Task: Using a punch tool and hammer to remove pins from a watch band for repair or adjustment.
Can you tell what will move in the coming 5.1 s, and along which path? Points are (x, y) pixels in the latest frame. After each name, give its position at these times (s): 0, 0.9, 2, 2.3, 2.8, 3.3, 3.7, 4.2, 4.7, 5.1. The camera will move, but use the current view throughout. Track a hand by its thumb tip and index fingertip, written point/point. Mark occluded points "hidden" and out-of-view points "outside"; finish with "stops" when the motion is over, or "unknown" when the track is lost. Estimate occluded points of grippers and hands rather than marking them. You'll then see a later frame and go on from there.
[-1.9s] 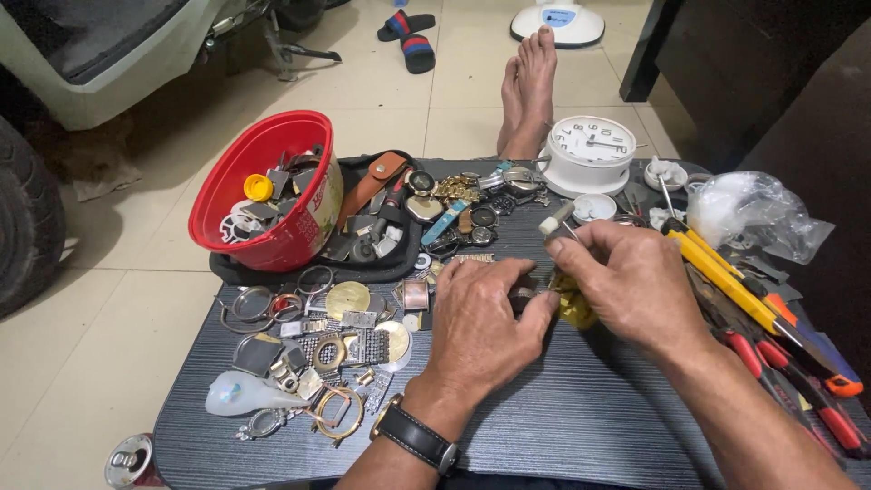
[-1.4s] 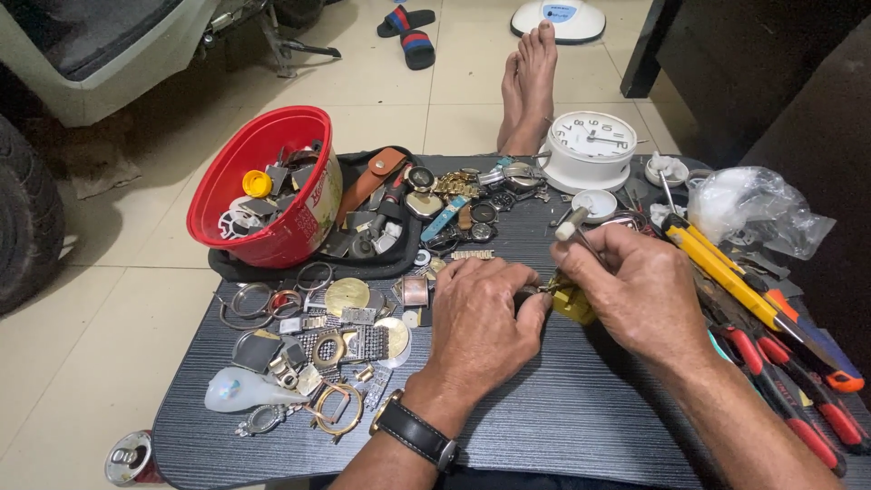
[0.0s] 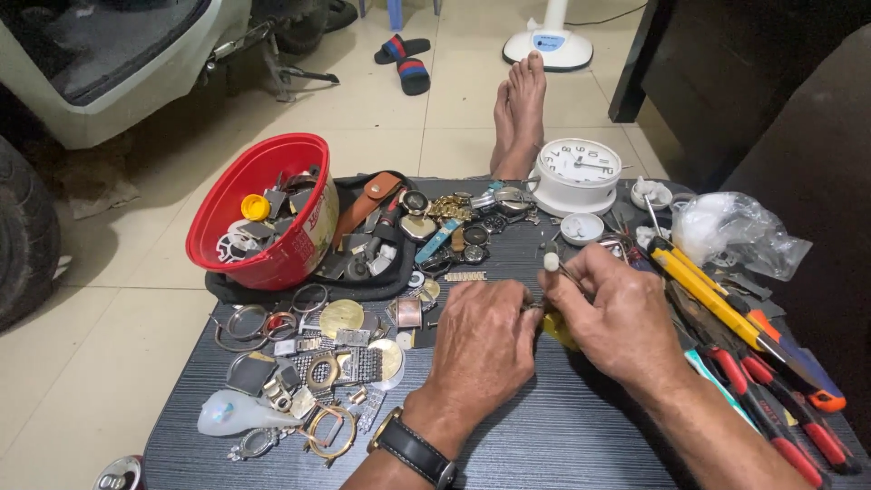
small watchmaker's hammer with white tip: (569, 276) (621, 264) (615, 297) (625, 290) (622, 303) (624, 309) (618, 309) (618, 310) (620, 310) (624, 302)
wristwatch with metal link band: (539, 305) (557, 309) (567, 300) (574, 291) (571, 302) (567, 306) (568, 302) stops
left hand: (528, 317)/(523, 323) (530, 314)/(532, 314) (546, 311)/(547, 301) (552, 299)/(553, 287) (552, 311)/(550, 294) (534, 312)/(542, 293) (533, 300)/(551, 291) (528, 301)/(548, 292) (534, 303)/(550, 292) (534, 295)/(546, 286)
right hand: (546, 280)/(563, 300) (596, 278)/(593, 280) (602, 307)/(604, 316) (612, 302)/(614, 307) (611, 317)/(617, 325) (613, 323)/(623, 331) (609, 326)/(618, 329) (609, 326)/(616, 329) (613, 326)/(619, 333) (615, 318)/(619, 328)

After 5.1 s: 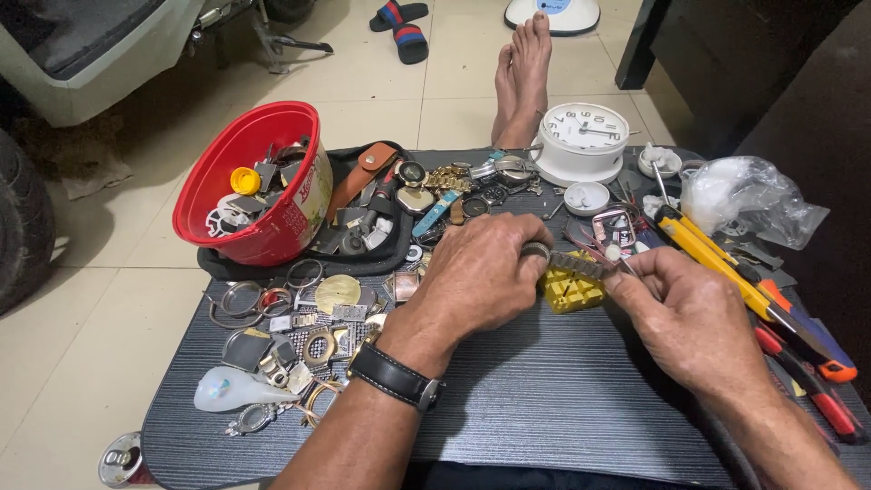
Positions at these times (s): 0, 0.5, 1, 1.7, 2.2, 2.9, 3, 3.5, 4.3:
small watchmaker's hammer with white tip: (626, 267) (626, 252) (625, 270) (635, 273) (633, 279) (669, 238) (673, 238) (669, 238) (636, 235)
wristwatch with metal link band: (573, 264) (570, 256) (577, 270) (583, 269) (583, 272) (594, 274) (595, 275) (596, 274) (586, 262)
left hand: (532, 261)/(544, 252) (528, 257)/(542, 252) (533, 260)/(550, 258) (541, 253)/(564, 252) (539, 267)/(554, 247) (542, 268)/(565, 260) stops
right hand: (617, 283)/(621, 294) (618, 270)/(623, 279) (617, 286)/(624, 297) (623, 291)/(626, 299) (621, 299)/(626, 307) (629, 219)/(624, 228) (632, 207)/(631, 221) (621, 222)/(625, 236) (599, 260)/(597, 261)

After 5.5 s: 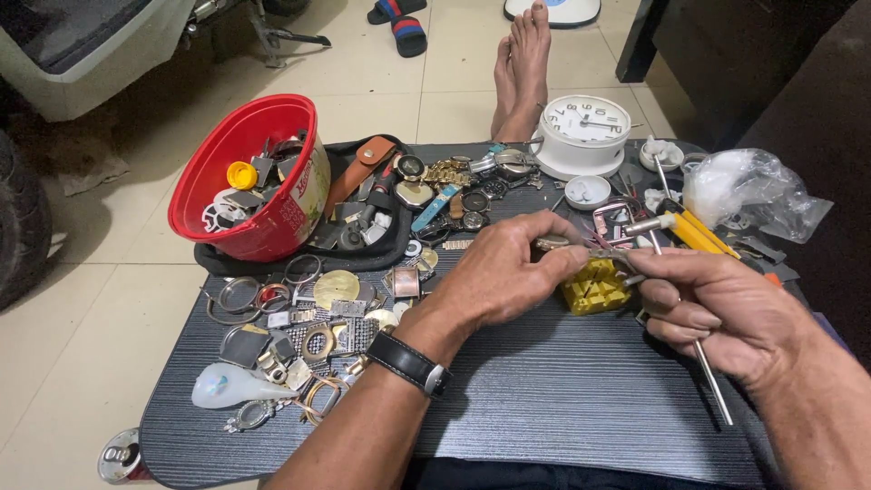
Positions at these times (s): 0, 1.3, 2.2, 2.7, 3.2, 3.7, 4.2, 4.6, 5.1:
small watchmaker's hammer with white tip: (659, 255) (654, 259) (664, 257) (687, 255) (601, 266) (633, 244) (615, 263) (612, 267) (606, 267)
wristwatch with metal link band: (595, 252) (605, 258) (583, 259) (567, 241) (556, 239) (567, 254) (561, 273) stops
yellow slotted band holder block: (595, 286) (595, 286) (595, 286) (595, 286) (559, 293) (556, 302) stops
left hand: (576, 256)/(574, 247) (573, 259)/(573, 258) (566, 251)/(567, 249) (572, 196)/(584, 209) (557, 247)/(577, 208) (557, 264)/(586, 232) (534, 286)/(544, 265) (524, 287)/(532, 277) (523, 288)/(520, 272)
right hand: (648, 253)/(641, 257) (632, 262)/(617, 272) (638, 259)/(620, 255) (612, 273)/(654, 256) (586, 311)/(574, 261) (594, 263)/(587, 238) (604, 290)/(598, 281) (605, 286)/(597, 279) (593, 287)/(588, 282)

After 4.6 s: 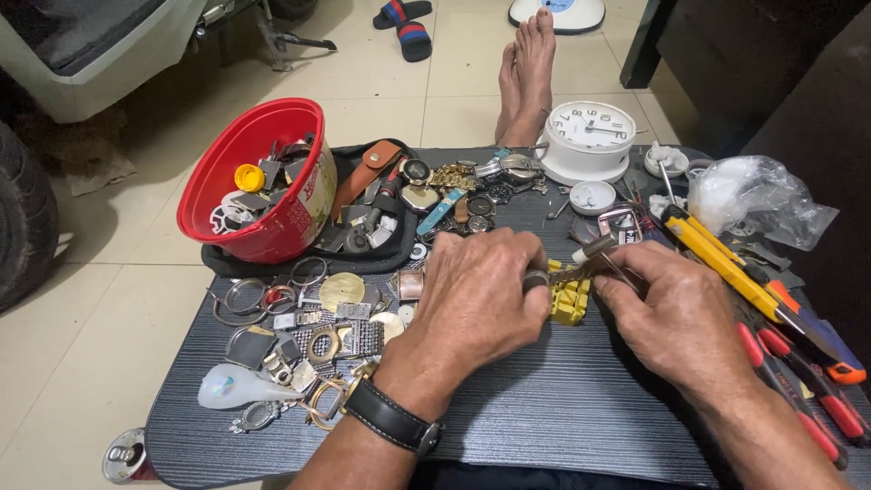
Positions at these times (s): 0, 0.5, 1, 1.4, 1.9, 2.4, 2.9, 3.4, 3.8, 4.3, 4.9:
small watchmaker's hammer with white tip: (612, 268) (607, 268) (612, 274) (603, 280) (600, 278) (606, 279) (608, 279) (608, 280) (610, 279) (647, 262) (637, 251)
wristwatch with metal link band: (562, 276) (556, 273) (552, 281) (549, 289) (549, 296) (555, 296) stops
thin metal pin punch: hidden hidden hidden hidden hidden hidden hidden hidden hidden (596, 259) (514, 232)
left hand: (526, 288)/(533, 278) (525, 289)/(522, 273) (519, 295)/(516, 286) (513, 307)/(513, 300) (523, 316)/(513, 316) (518, 317)/(523, 302) (518, 312)/(526, 297) (519, 311)/(533, 297) (517, 316)/(524, 275) (526, 314)/(524, 257) (503, 250)/(515, 246)
right hand: (606, 287)/(597, 280) (594, 288)/(589, 283) (592, 295)/(593, 292) (595, 303)/(590, 297) (597, 298)/(586, 291) (602, 301)/(597, 300) (591, 301)/(598, 301) (590, 305)/(600, 313) (594, 303)/(598, 309) (629, 262)/(604, 243) (601, 262)/(609, 258)

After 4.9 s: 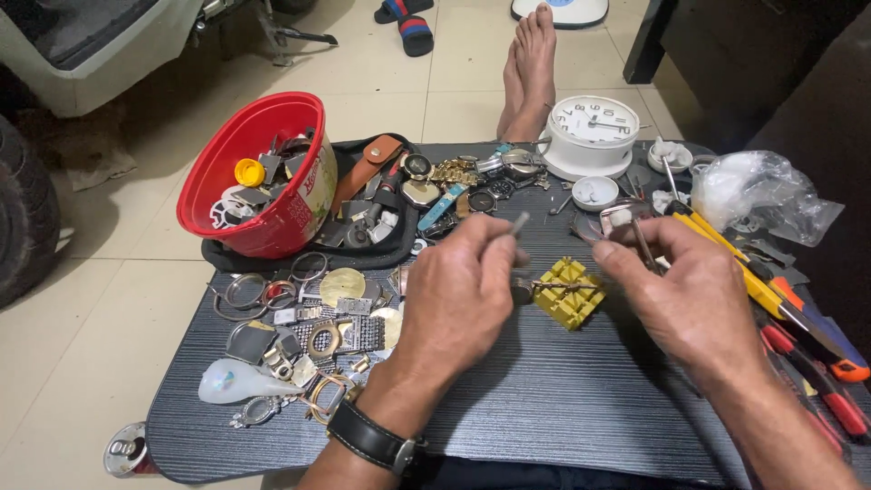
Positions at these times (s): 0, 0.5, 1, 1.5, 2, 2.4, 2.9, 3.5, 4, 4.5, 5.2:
small watchmaker's hammer with white tip: (642, 245) (615, 262) (617, 261) (617, 261) (617, 260) (615, 261) (623, 236) (613, 217) (624, 198) (601, 218) (598, 224)
wristwatch with metal link band: (561, 286) (552, 284) (554, 285) (554, 284) (554, 284) (559, 281) (576, 281) (584, 278) (579, 273) (579, 272) (575, 278)
thin metal pin punch: (519, 226) (513, 225) (527, 244) (523, 247) (527, 249) (540, 254) (553, 254) (562, 252) (558, 248) (558, 248) (558, 257)
left hand: (507, 243)/(519, 240) (515, 251)/(515, 219) (535, 257)/(534, 260) (532, 259)/(532, 261) (534, 262)/(532, 260) (541, 268)/(542, 269) (547, 273)/(551, 257) (553, 272)/(557, 258) (547, 267)/(554, 255) (550, 266)/(557, 255) (548, 275)/(555, 266)
right hand: (607, 256)/(614, 252) (574, 282)/(594, 285) (576, 284)/(593, 285) (576, 284)/(592, 283) (576, 283)/(592, 282) (577, 279)/(594, 278) (627, 248)/(616, 256) (632, 234)/(618, 232) (644, 220)/(630, 200) (614, 243)/(604, 238) (607, 247)/(596, 233)

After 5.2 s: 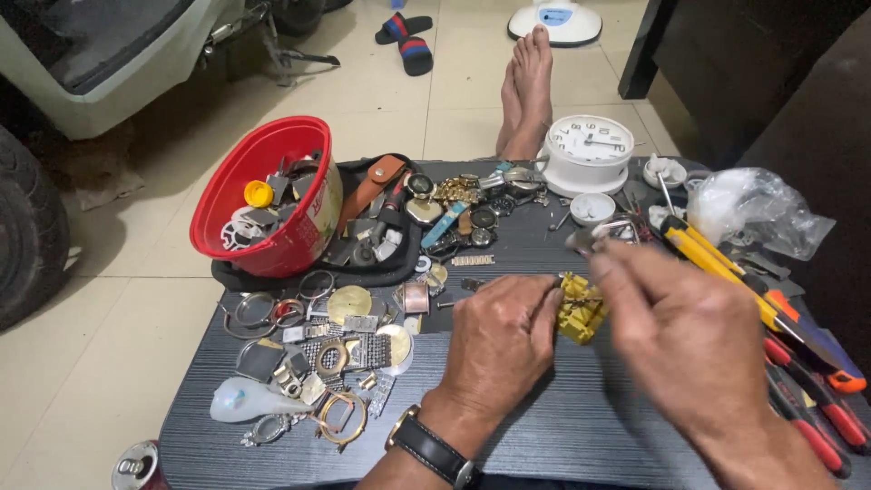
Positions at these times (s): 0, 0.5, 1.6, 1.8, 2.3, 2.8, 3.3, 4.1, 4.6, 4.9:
small watchmaker's hammer with white tip: (599, 248) (605, 279) (608, 282) (609, 285) (608, 285) (607, 284) (604, 261) (586, 277) (612, 291) (610, 290)
thin metal pin punch: (561, 279) (554, 280) (523, 267) (525, 271) (526, 271) (528, 270) (556, 280) (556, 282) (556, 281) (544, 274)
left hand: (551, 297)/(558, 288) (548, 296)/(555, 287) (531, 283)/(531, 277) (533, 286)/(533, 280) (531, 283)/(529, 281) (536, 282)/(536, 279) (552, 298)/(557, 289) (549, 303)/(560, 293) (551, 299)/(554, 293) (545, 291)/(545, 291)
right hand: (608, 270)/(598, 256) (580, 300)/(589, 298) (607, 300)/(608, 297) (599, 306)/(605, 302) (596, 306)/(609, 298) (596, 304)/(607, 299) (617, 283)/(610, 268) (605, 298)/(595, 280) (591, 303)/(619, 295) (592, 303)/(605, 305)

